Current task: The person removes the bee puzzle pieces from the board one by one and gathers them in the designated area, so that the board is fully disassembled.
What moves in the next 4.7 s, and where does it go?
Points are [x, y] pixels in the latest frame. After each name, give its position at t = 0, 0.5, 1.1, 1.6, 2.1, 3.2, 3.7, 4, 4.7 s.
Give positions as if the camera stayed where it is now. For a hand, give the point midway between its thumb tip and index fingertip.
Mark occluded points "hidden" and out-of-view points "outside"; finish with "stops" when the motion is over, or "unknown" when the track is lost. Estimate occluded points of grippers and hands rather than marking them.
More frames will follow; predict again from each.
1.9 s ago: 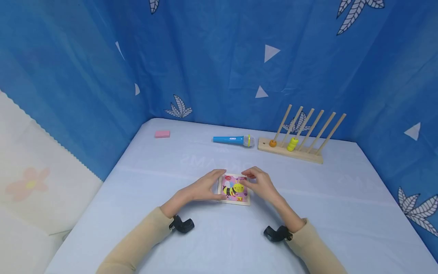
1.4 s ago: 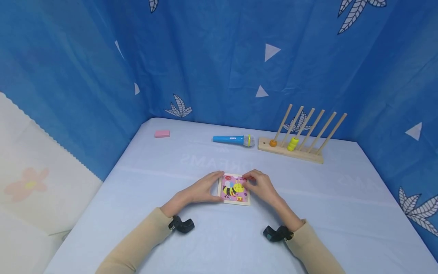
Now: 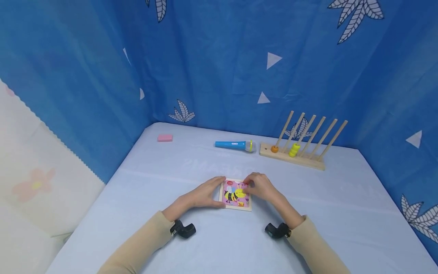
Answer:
pink corner puzzle piece with bee antennae: [244, 186] [244, 186] [244, 185] [247, 184] [287, 181] [302, 183] stops
right hand: [242, 189] [242, 188] [242, 188] [246, 186] [288, 182] [304, 184] [269, 184] [246, 193] [245, 196]

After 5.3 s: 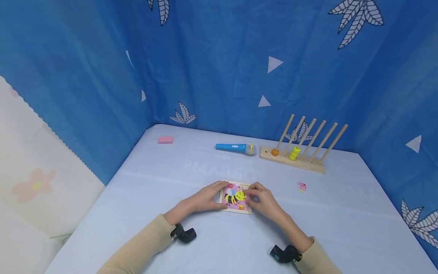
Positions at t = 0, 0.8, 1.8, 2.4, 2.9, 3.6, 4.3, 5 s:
puzzle piece with yellow bee face: [241, 196] [249, 192] [303, 198] stops
right hand: [244, 199] [252, 194] [308, 199] [307, 201] [279, 196] [244, 205] [242, 206] [249, 203]

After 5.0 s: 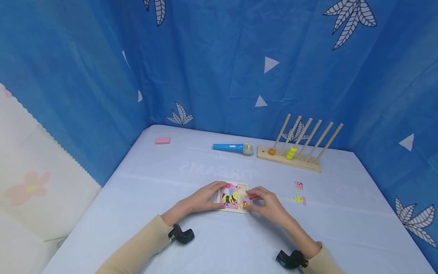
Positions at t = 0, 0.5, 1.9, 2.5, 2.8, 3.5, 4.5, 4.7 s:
pink corner puzzle piece with honey pot: [248, 202] [287, 208] hidden [304, 216] stops
pink edge puzzle piece with wing tip: [233, 188] [233, 188] [233, 188] [234, 187] [234, 187] [234, 187] [280, 166] [282, 171]
right hand: [247, 202] [287, 208] [262, 185] [238, 189] [237, 189] [237, 188] [286, 170] [289, 173]

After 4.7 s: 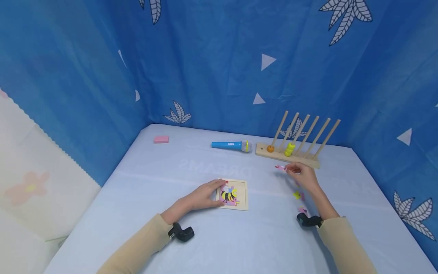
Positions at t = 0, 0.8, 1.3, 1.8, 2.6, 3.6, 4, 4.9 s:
pink edge puzzle piece with wing tip: [281, 167] [283, 178] stops
puzzle piece with bee stripes and blue wing: [231, 193] [231, 193] [231, 193] [231, 193] [232, 193] [232, 193] [232, 193] [244, 182]
right hand: [288, 170] [289, 179] [288, 175] [260, 171] [235, 192] [234, 192] [234, 192] [245, 180]

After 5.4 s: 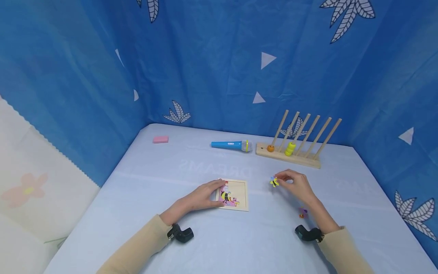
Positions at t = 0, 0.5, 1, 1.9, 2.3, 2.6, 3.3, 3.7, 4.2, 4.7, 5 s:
puzzle piece with bee stripes and blue wing: [274, 182] [283, 188] stops
pink edge puzzle piece with striped bee belly: [231, 202] [231, 202] [231, 202] [231, 202] [231, 202] [231, 202] [231, 202] [231, 202] [234, 198] [270, 190] [280, 196]
right hand: [277, 180] [286, 187] [287, 189] [284, 181] [250, 186] [238, 196] [235, 205] [235, 204] [240, 200] [275, 195] [285, 200]

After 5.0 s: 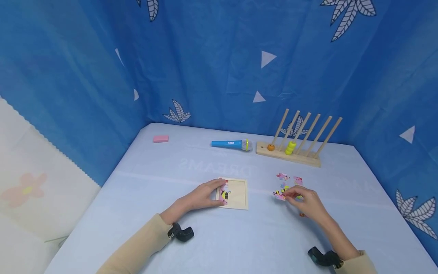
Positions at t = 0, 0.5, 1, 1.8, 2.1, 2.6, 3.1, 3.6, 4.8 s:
pink edge puzzle piece with striped bee belly: [280, 195] [287, 203] stops
pink corner puzzle piece with red logo: [226, 183] [226, 183] [226, 183] [226, 183] [224, 183] [225, 183] [224, 183] [224, 183] [270, 173]
right hand: [286, 199] [294, 207] [294, 203] [227, 187] [225, 188] [226, 187] [225, 187] [226, 187] [273, 174]

